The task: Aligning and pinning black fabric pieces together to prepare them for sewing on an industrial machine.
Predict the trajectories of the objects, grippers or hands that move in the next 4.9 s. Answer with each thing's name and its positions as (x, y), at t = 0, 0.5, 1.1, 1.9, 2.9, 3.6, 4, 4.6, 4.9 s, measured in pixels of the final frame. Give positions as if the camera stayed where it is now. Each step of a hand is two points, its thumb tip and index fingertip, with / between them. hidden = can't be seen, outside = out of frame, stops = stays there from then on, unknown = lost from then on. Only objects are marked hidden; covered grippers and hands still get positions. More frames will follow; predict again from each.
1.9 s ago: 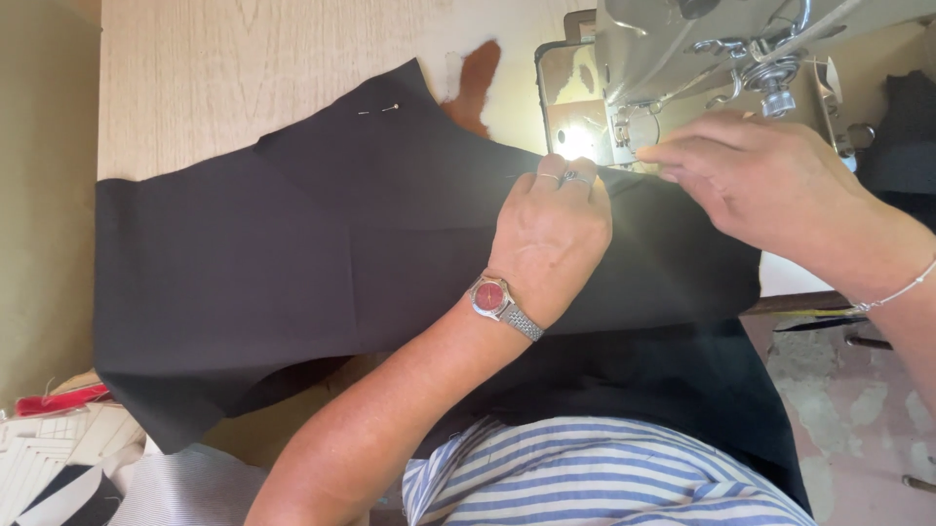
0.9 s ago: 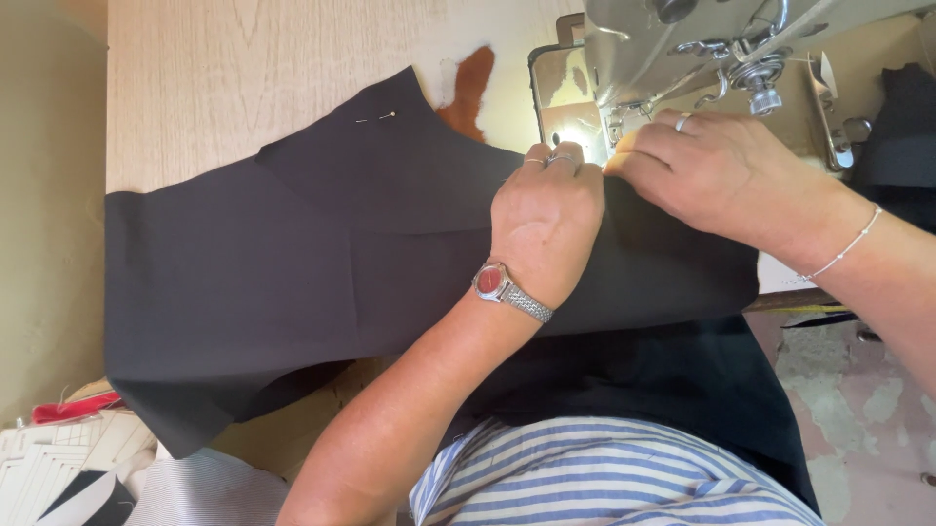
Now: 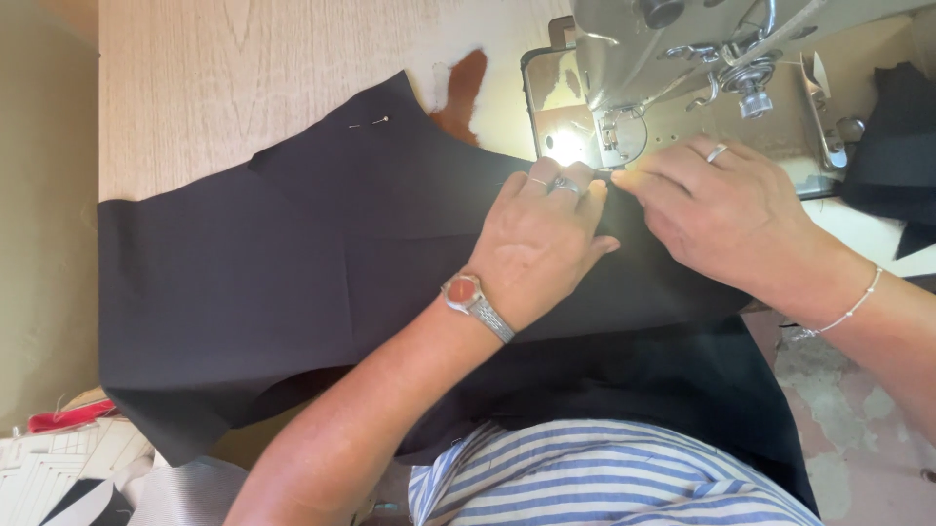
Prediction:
pinned black fabric garment panel: (420, 259) (419, 258) (419, 258) (418, 258) (422, 258) (421, 258) (453, 292) (554, 297) (589, 294)
left hand: (616, 243)/(590, 198) (605, 251)/(597, 192) (560, 194)/(573, 217) (586, 169)/(577, 192) (576, 205)/(588, 195) (609, 254)/(598, 185) (550, 303)/(611, 192) (611, 275)/(610, 155) (585, 272)/(613, 162)
right hand: (659, 179)/(627, 179) (684, 172)/(636, 178) (624, 169)/(620, 173) (621, 159)/(605, 162) (695, 141)/(632, 168) (684, 172)/(631, 176) (634, 266)/(653, 176) (671, 400)/(682, 423) (639, 343)/(629, 316)

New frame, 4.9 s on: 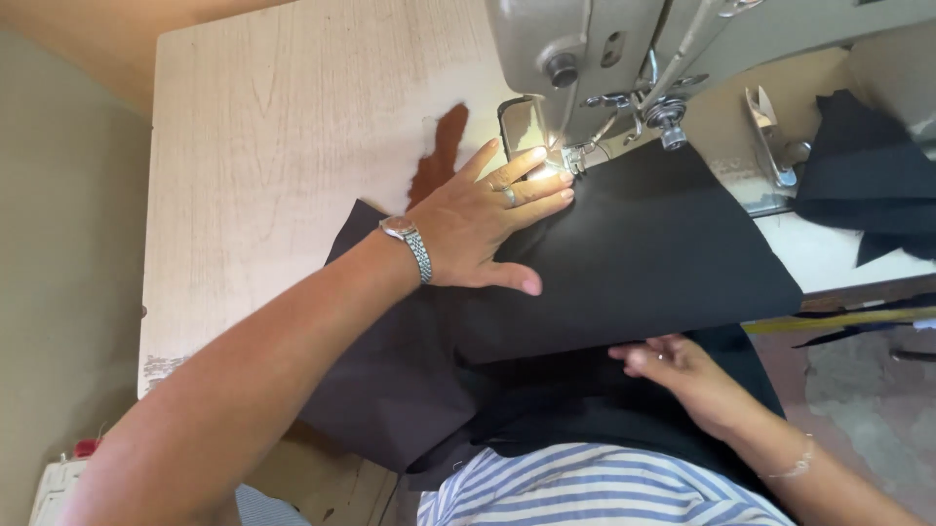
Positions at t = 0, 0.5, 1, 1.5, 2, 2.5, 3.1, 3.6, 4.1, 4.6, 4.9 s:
pinned black fabric garment panel: (553, 310) (617, 320) (664, 300) (659, 333) (624, 325) (621, 320) (628, 318) (630, 317) (649, 294) (653, 287) (658, 289)
left hand: (544, 289)/(568, 194) (592, 311)/(569, 195) (636, 300)/(586, 192) (633, 305)/(583, 191) (631, 303)/(578, 187) (611, 312)/(583, 198) (597, 307)/(578, 204) (621, 420)/(594, 296) (568, 266)/(569, 288) (573, 239)/(563, 256) (582, 234)/(563, 256)
right hand: (623, 360)/(616, 336) (744, 290)/(745, 273) (885, 259)/(877, 274) (616, 281)/(607, 219) (610, 288)/(588, 251) (612, 285)/(583, 250) (610, 276)/(581, 233) (616, 284)/(584, 237) (608, 171)/(559, 195) (582, 181)/(567, 192) (574, 214)/(598, 217)

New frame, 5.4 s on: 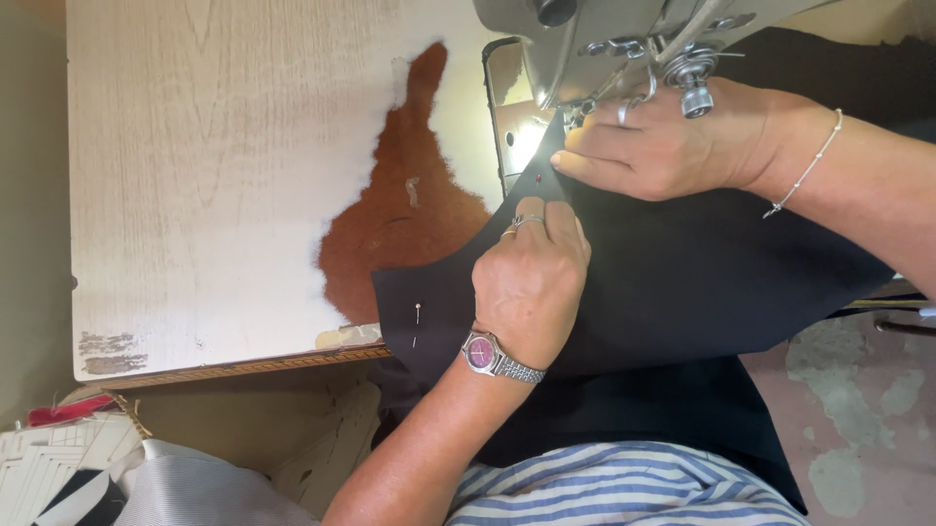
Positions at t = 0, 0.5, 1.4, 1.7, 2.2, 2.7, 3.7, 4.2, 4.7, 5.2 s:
pinned black fabric garment panel: (665, 275) (662, 278) (661, 260) (674, 260) (668, 247) (673, 244) (689, 264) (662, 277) (657, 303) (661, 311)
left hand: (541, 209)/(555, 250) (538, 234)/(557, 252) (570, 293)/(579, 205) (569, 293)/(577, 203) (571, 269)/(574, 183) (578, 259)/(577, 175) (611, 307)/(585, 173) (587, 329)/(554, 266) (571, 294)/(543, 327) (550, 252)/(544, 297)
right hand: (590, 126)/(583, 142) (583, 188)/(575, 168) (853, 266)/(899, 245) (835, 260)/(875, 222) (906, 182)/(930, 127) (867, 132)/(927, 48) (796, 486)/(828, 403) (761, 351)/(713, 319) (573, 226)/(553, 240) (560, 243)/(575, 251)

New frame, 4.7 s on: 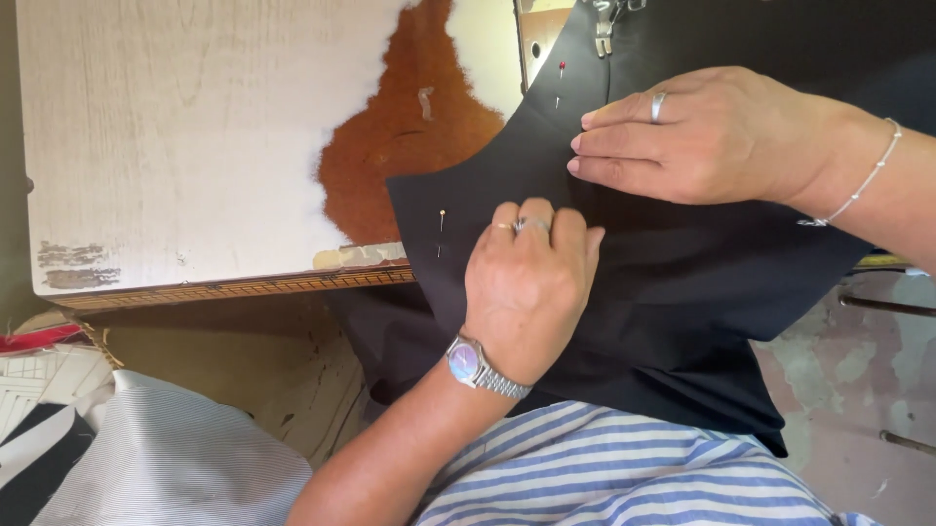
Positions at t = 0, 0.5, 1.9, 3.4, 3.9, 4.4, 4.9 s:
pinned black fabric garment panel: (687, 226) (688, 237) (701, 176) (687, 201) (694, 192) (698, 162) (705, 162)
left hand: (596, 216)/(562, 251) (575, 172)/(565, 221) (573, 240)/(600, 155) (569, 249)/(592, 134) (572, 241)/(593, 130) (590, 215)/(595, 102) (603, 189)/(600, 78)
right hand: (601, 145)/(578, 160) (586, 163)/(599, 175) (628, 277)/(611, 229) (810, 256)/(830, 309) (932, 219)/(916, 301) unknown

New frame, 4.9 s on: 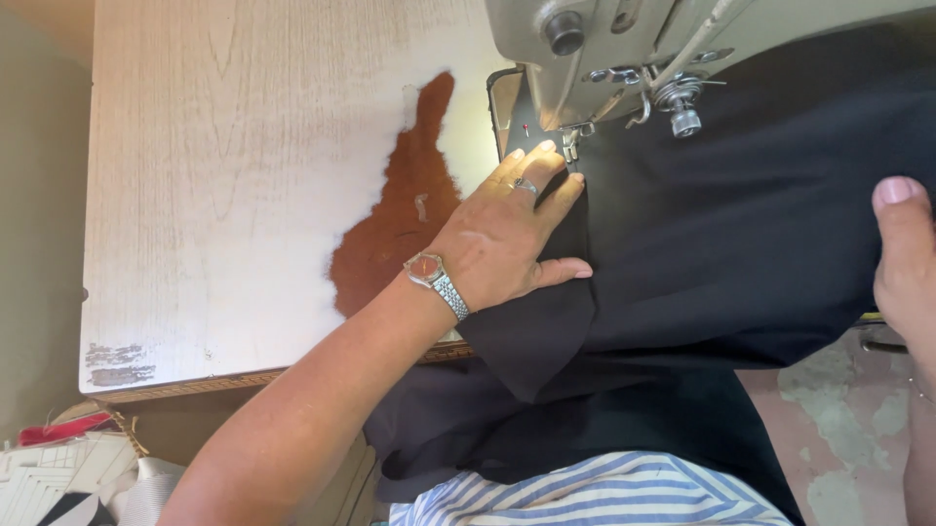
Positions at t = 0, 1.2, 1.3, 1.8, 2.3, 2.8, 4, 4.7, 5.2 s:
pinned black fabric garment panel: (680, 241) (677, 267) (668, 277) (666, 306) (671, 310) (670, 310) (664, 281) (675, 237) (677, 230)
left hand: (588, 271)/(576, 178) (568, 340)/(589, 312) (571, 347)/(585, 322) (562, 340)/(572, 331) (586, 304)/(562, 317) (561, 303)/(566, 295) (560, 305)/(575, 288) (565, 297)/(573, 279) (562, 279)/(572, 260)
right hand: (890, 178)/(885, 221) (789, 331)/(766, 304) (689, 280)/(661, 270) (593, 252)/(570, 274) (584, 268)/(572, 276) (584, 271)/(575, 272) (614, 219)/(581, 219) (856, 325)/(848, 354) (880, 296)/(871, 287)

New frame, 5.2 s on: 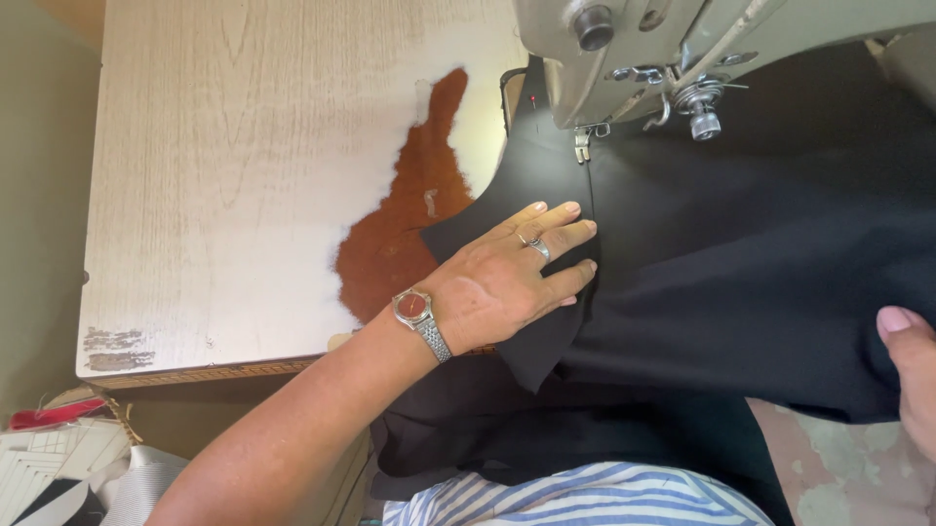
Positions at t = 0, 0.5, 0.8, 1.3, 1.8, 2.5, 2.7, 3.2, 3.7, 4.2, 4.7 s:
pinned black fabric garment panel: (687, 241) (687, 224) (688, 224) (679, 239) (687, 258) (671, 289) (673, 283) (679, 277) (680, 279) (672, 286) (654, 282)
left hand: (572, 287)/(583, 268) (570, 263)/(589, 233) (571, 245)/(588, 210) (599, 267)/(598, 198) (598, 381)/(627, 266) (557, 311)/(580, 309) (557, 274)/(568, 298) (579, 248)/(563, 275) (552, 288)/(567, 275) (539, 330)/(558, 314) (551, 349)/(526, 327)
right hand: (888, 316)/(878, 306) (889, 274)/(886, 262) (869, 270)/(878, 244) (775, 389)/(777, 355) unknown

